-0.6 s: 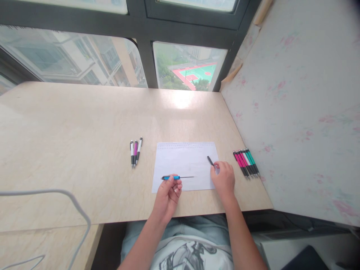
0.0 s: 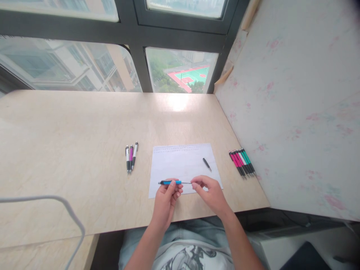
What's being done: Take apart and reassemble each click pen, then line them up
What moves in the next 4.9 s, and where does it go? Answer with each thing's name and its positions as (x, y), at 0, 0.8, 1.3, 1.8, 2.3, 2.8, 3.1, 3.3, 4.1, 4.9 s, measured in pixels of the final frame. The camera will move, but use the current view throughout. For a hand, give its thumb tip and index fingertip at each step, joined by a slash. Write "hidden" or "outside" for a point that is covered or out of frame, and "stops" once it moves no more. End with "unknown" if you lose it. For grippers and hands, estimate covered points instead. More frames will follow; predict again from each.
blue click pen barrel: (170, 182) (171, 184) (164, 178) (167, 172) (174, 172) (163, 170) (169, 172) (170, 173) (178, 174) (171, 173)
thin ink refill: (187, 183) (188, 185) (180, 178) (183, 173) (191, 175) (198, 166) stops
small metal spring: hidden (192, 185) (198, 175) (200, 163) stops
left hand: (175, 182)/(177, 182) (176, 184)/(176, 182) (168, 176)/(169, 176) (171, 170)/(171, 170) (178, 169)/(179, 171) (168, 168)/(169, 169) (174, 170)/(174, 170) (175, 170)/(176, 171) (183, 173)/(182, 173) (177, 173)/(176, 173)
right hand: (194, 185)/(191, 183) (193, 184)/(192, 192) (200, 176)/(198, 177) (202, 165)/(200, 163) (193, 177)/(190, 178) (204, 174)/(202, 173) (202, 170)/(201, 167) (205, 169)/(202, 166) (187, 173)/(184, 173) (197, 168)/(193, 166)

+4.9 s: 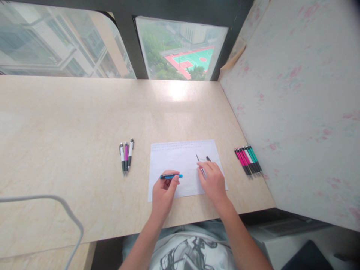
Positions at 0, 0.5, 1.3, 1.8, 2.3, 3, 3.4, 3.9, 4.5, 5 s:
blue click pen barrel: (172, 176) (180, 178) (185, 166) (185, 166) (185, 166) (185, 166) (185, 166) (183, 172) (180, 176) (179, 175)
left hand: (179, 177)/(178, 176) (185, 178)/(175, 165) (187, 172)/(186, 157) (185, 171)/(184, 165) (194, 208)/(192, 217) (193, 212)/(193, 218) (186, 192)/(186, 201) (181, 186)/(183, 181) (183, 180)/(185, 175) (181, 177)/(182, 175)
right hand: (201, 169)/(196, 166) (195, 184)/(189, 185) (196, 186)/(190, 185) (200, 187)/(197, 191) (195, 197)/(198, 208) (195, 200)/(198, 209) (189, 179)/(190, 173) (190, 182)/(188, 179) (199, 173)/(198, 170) (197, 173)/(195, 173)

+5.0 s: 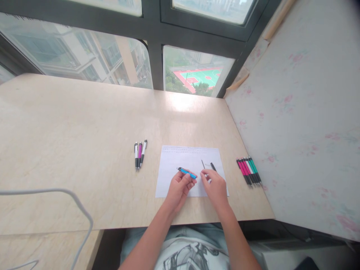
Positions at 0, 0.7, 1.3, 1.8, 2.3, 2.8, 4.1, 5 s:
thin ink refill: (204, 167) (204, 167) (204, 167) (205, 170) (200, 174) (211, 179) (204, 181) (204, 180)
right hand: (203, 175)/(201, 175) (201, 181)/(198, 181) (205, 179)/(202, 179) (209, 180)/(207, 174) (208, 182)/(205, 183) (225, 184)/(222, 185) (210, 179)/(213, 193) (219, 173)/(211, 178)

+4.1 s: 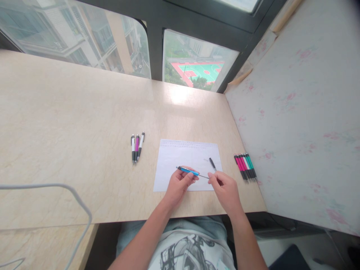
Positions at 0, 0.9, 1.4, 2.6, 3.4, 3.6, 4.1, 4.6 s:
blue click pen barrel: (188, 171) (186, 169) (185, 168) (185, 169) (180, 167) (180, 167) (185, 170) (183, 168)
thin ink refill: (204, 176) (203, 174) (202, 174) (203, 174) (198, 168) stops
small metal spring: (206, 159) (206, 159) hidden (208, 145) (207, 172) (207, 170) (203, 171) hidden
left hand: (193, 174)/(193, 172) (190, 171)/(190, 170) (189, 170)/(189, 169) (189, 170)/(189, 169) (184, 168)/(184, 166) (184, 168)/(184, 166) (190, 171)/(189, 169) (186, 170)/(186, 168)
right hand: (210, 174)/(212, 187) (219, 168)/(210, 173) (209, 160)/(203, 159) (210, 149)/(208, 146) (211, 173)/(211, 171) (211, 172)/(210, 170) (205, 173)/(205, 172) (216, 167)/(216, 163)

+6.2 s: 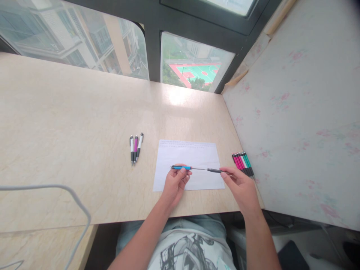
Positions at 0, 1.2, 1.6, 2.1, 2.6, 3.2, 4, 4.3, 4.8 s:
black pen grip section with silver tip: (215, 171) (203, 173) stops
left hand: (185, 169)/(185, 168) (190, 172)/(189, 169) (192, 174)/(191, 172) stops
right hand: (223, 174)/(220, 171) (210, 176)/(208, 175) (212, 174)/(214, 189) (213, 176)/(214, 188) (211, 176)/(211, 186) (211, 176)/(212, 186) (208, 176)/(208, 183) (208, 175)/(208, 182) (210, 174)/(212, 189)

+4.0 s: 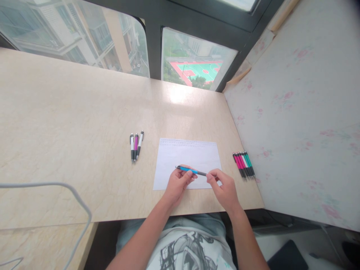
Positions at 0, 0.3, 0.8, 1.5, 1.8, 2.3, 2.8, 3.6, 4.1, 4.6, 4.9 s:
blue click pen barrel: (187, 170) (187, 170) (187, 171) (186, 168) (185, 167) (188, 167) (208, 172) (226, 166) (227, 166) stops
black pen grip section with silver tip: (204, 174) (204, 174) (205, 175) (201, 177) (200, 177) (195, 186) (202, 183) (212, 177) stops
left hand: (192, 172)/(191, 170) (193, 172)/(192, 171) (192, 173)/(191, 172) (191, 170)/(191, 169) (190, 170)/(190, 169) (192, 173)/(193, 174) (200, 182)/(201, 181) (184, 174)/(186, 173) (185, 175)/(188, 176) stops
right hand: (209, 175)/(209, 182) (209, 174)/(208, 181) (210, 174)/(213, 189) (207, 175)/(205, 189) (206, 176)/(205, 185) (198, 181)/(196, 192) (210, 172)/(205, 168) (225, 169)/(233, 159) (226, 168)/(235, 158) stops

